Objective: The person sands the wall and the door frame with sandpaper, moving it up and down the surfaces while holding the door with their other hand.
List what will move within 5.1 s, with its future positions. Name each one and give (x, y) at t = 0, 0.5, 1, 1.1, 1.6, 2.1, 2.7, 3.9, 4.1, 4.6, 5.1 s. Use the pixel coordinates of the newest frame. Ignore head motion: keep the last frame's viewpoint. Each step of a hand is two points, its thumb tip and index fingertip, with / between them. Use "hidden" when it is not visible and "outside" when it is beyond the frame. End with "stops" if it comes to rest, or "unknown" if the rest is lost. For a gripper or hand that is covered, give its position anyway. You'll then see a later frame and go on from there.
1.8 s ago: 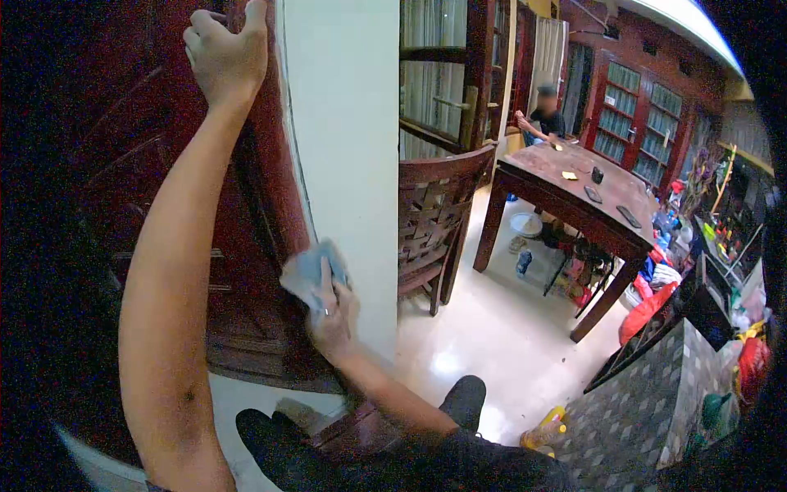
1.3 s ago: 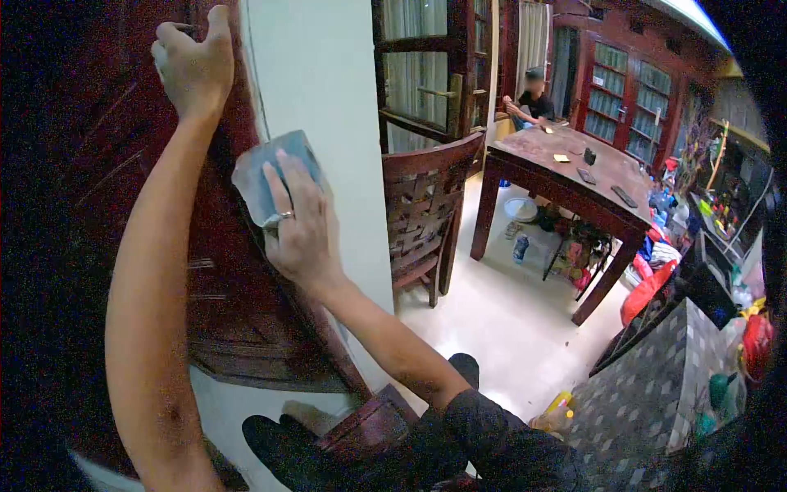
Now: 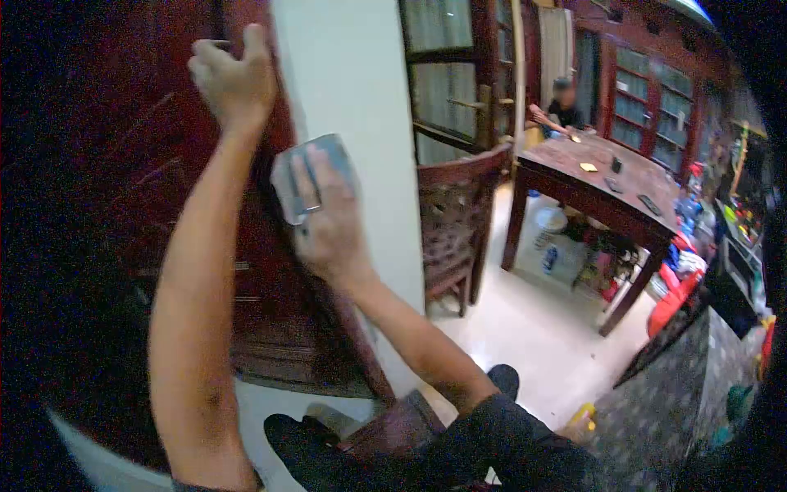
blue-gray sandpaper sheet: (314, 177) (322, 220) (329, 234) (344, 273) (316, 180) (325, 213) (339, 263) (328, 235) (335, 252) (345, 283) (326, 225)
left hand: (258, 26)/(217, 45) (253, 29)/(216, 49) (254, 29)/(217, 48) (256, 29)/(218, 47) (260, 31)/(221, 50) (257, 28)/(216, 47) (253, 30)/(217, 49) (254, 30)/(215, 47) (253, 29)/(214, 48) (240, 28)/(213, 48) (250, 27)/(212, 47)
right hand: (303, 212)/(302, 161) (314, 254)/(312, 202) (325, 265)/(327, 219) (336, 292)/(337, 253) (310, 223)/(315, 168) (319, 247)/(320, 201) (328, 285)/(329, 245) (318, 271)/(321, 228) (321, 282)/(324, 240) (331, 311)/(333, 275) (315, 258)/(314, 218)

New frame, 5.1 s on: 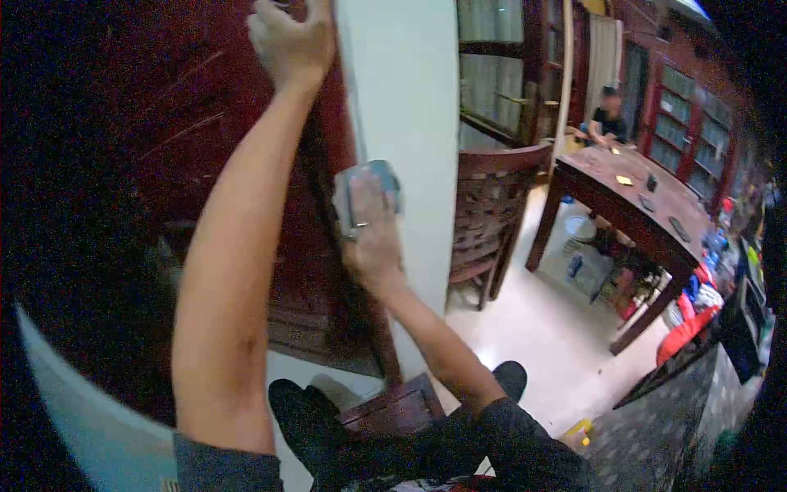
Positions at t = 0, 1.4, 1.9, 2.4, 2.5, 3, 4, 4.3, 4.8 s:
blue-gray sandpaper sheet: (368, 194) (377, 263) (356, 108) (351, 11) (362, 85) outside (361, 77) (361, 80) (368, 84)
left hand: outside/(272, 8) outside/(273, 9) outside/(280, 11) (283, 229)/(284, 231) (295, 305)/(293, 307) (310, 389)/(311, 377) (326, 388)/(325, 374) (339, 381)/(338, 366) (336, 385)/(332, 373)
right hand: (351, 225)/(357, 185) (361, 282)/(369, 246) (337, 144)/(348, 88) (326, 47)/outside (342, 119)/(363, 67) (317, 9)/outside (341, 117)/(362, 60) (343, 119)/(362, 64) (345, 118)/(367, 66)

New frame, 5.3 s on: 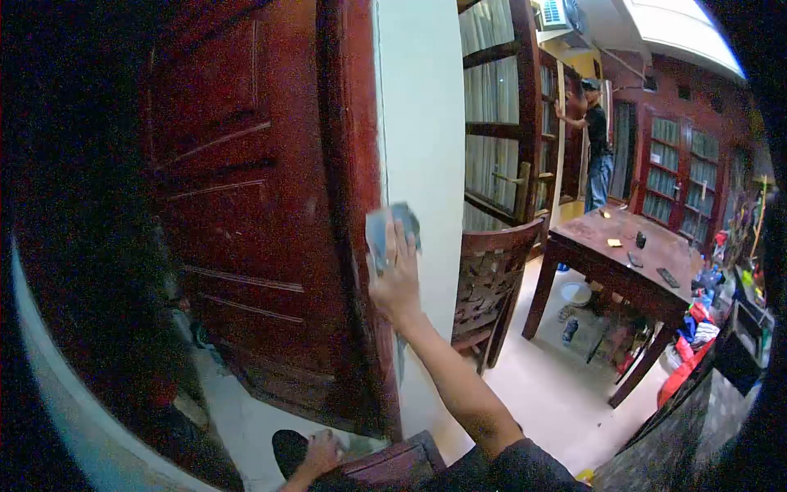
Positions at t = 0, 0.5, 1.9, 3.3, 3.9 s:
blue-gray sandpaper sheet: (392, 232) (399, 320) (396, 254) (392, 241) (394, 297)
left hand: (341, 452)/(336, 441) (362, 459)/(355, 451) (353, 435)/(346, 428) (358, 102)/(333, 98) (357, 104)/(330, 106)
right hand: (371, 258)/(393, 224) (381, 336)/(400, 307) (375, 282)/(399, 243) (368, 271)/(393, 232) (372, 319)/(380, 287)

